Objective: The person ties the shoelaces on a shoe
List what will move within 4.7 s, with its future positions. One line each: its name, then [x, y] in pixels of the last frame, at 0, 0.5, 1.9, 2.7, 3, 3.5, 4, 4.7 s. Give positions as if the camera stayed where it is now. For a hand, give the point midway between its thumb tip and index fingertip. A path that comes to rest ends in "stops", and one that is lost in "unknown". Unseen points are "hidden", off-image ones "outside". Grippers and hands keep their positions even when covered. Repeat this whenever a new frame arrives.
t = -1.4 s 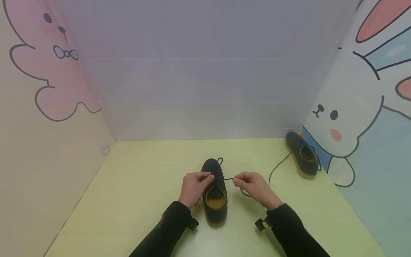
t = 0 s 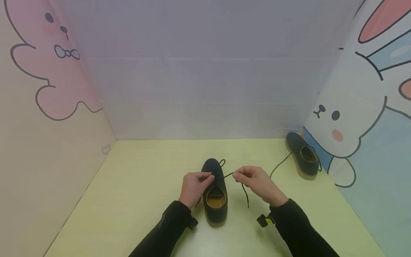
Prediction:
left hand: [213, 176] [212, 177] [217, 177] [218, 179] [218, 179] [199, 177] [195, 180] [219, 188]
right hand: [233, 177] [233, 161] [222, 175] stops

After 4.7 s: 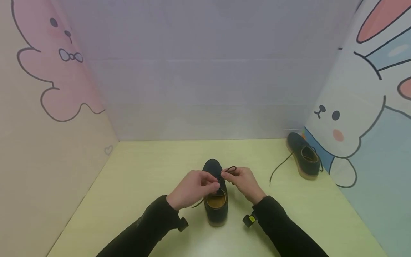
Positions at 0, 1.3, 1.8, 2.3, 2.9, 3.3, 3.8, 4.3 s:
left hand: [219, 187] [216, 184] [220, 181] [220, 181] [220, 179] [216, 177] stops
right hand: [221, 174] [222, 175] [221, 176] [220, 177] [219, 175] [231, 181] [228, 187] [228, 187]

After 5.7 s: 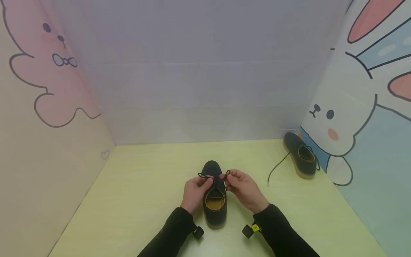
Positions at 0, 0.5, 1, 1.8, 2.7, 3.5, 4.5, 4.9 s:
right hand: [225, 177] [216, 182] [215, 183] [215, 184] [216, 173] [212, 172] [208, 172] [218, 162]

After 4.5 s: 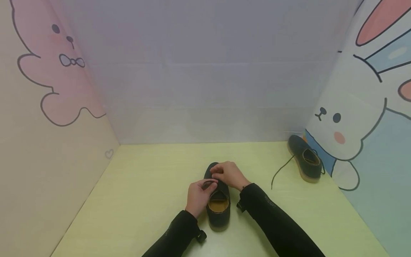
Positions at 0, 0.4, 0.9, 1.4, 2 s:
right hand: [211, 174] [222, 164] [226, 178] [230, 182] [233, 183]

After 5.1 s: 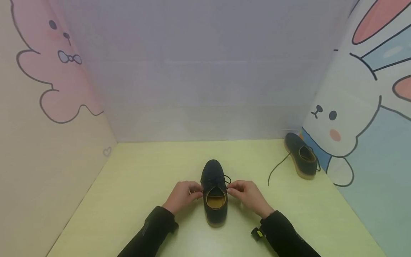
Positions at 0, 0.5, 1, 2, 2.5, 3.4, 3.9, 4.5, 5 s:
left hand: [203, 194] [194, 194] [194, 181] [209, 177] [210, 181] [200, 185] [197, 183] [196, 184] [200, 191]
right hand: [227, 190] [239, 193] [239, 184] [228, 179] [229, 182] [238, 188] [238, 184] [238, 189] [232, 182]

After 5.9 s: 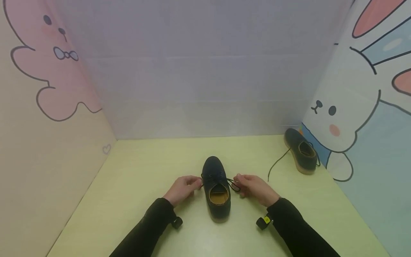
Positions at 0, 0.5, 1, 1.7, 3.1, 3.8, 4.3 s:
dark navy shoe: [216, 189] [217, 190] [217, 190] [217, 190] [187, 165] [175, 156] [175, 156]
black shoelace: [216, 179] [217, 179] [217, 180] [216, 180] [190, 158] [177, 151] [177, 150]
left hand: [202, 182] [203, 176] [197, 181] [200, 180] [187, 179] [174, 166] [178, 164]
right hand: [234, 179] [237, 186] [240, 186] stops

